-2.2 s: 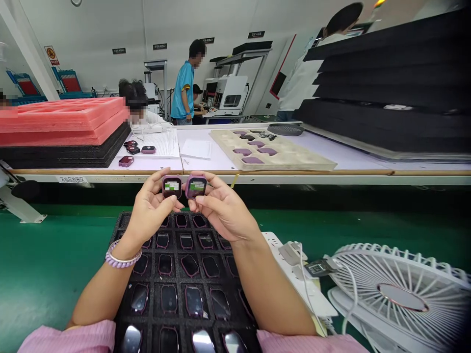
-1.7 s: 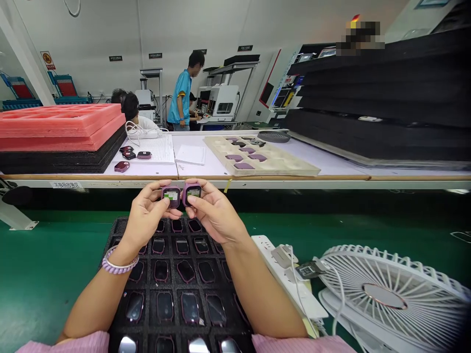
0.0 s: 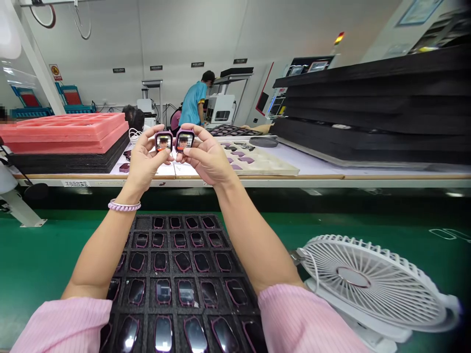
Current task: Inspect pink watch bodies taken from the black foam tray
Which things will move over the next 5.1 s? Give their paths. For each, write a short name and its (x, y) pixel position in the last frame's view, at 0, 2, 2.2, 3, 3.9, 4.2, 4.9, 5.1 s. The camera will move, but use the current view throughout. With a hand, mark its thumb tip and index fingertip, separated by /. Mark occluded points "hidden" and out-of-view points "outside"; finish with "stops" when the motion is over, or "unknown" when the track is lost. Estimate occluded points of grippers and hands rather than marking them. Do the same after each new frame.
pink watch body: (163, 142) hidden hidden (105, 192) (130, 225) hidden hidden hidden
pink watch body: (185, 141) (278, 163) hidden hidden (138, 223) stops
pink watch body: (158, 223) (158, 223) (158, 223) (158, 223) (158, 223) (158, 223) (156, 180) (156, 185)
pink watch body: (175, 223) (175, 223) (175, 223) (175, 223) (175, 223) (175, 223) (174, 196) (176, 191)
right hand: (181, 152)/(181, 128) (235, 157)/(220, 155) unknown

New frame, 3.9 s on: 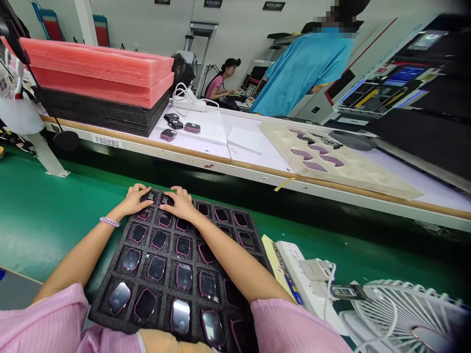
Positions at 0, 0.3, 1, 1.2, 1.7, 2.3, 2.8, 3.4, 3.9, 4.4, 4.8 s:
pink watch body: (187, 204) (187, 204) (223, 157) (218, 165) (211, 167) (214, 171) stops
pink watch body: (203, 209) (203, 209) (234, 183) (242, 179) (242, 176) (248, 179) stops
left hand: (153, 202)/(151, 189) (172, 198)/(170, 194) (235, 161)/(221, 153) (234, 165)/(213, 160) (218, 174)/(214, 156) (225, 177)/(219, 151) stops
right hand: (162, 206)/(163, 193) (196, 196)/(196, 193) (224, 178)/(219, 177) (244, 170)/(230, 165) (244, 183)/(235, 163) (253, 183)/(240, 161) (252, 183)/(245, 162) (253, 180)/(247, 161) (253, 182)/(246, 161) (255, 183)/(247, 163) (258, 183)/(246, 164)

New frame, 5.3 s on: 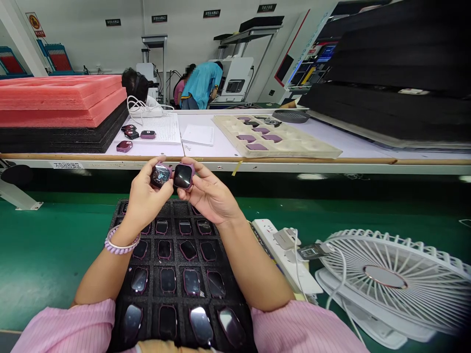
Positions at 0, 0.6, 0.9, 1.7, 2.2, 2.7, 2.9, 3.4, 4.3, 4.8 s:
pink watch body: (161, 176) (158, 176) (156, 174) (157, 175) (156, 174) (157, 175) (157, 175) (159, 170) (170, 174) (172, 176)
pink watch body: (183, 176) (182, 178) (184, 177) (186, 176) (188, 175) (187, 176) (187, 177) (187, 173) (193, 173) (194, 175)

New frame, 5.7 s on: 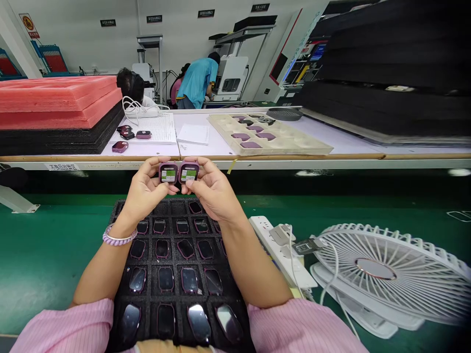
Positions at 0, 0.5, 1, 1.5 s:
left hand: (173, 186)/(168, 161) (166, 177)/(167, 165) (169, 180)/(169, 165) (172, 178)/(167, 165)
right hand: (182, 184)/(185, 161) (187, 171)/(185, 163) (181, 179)/(185, 164) (184, 174)/(183, 163)

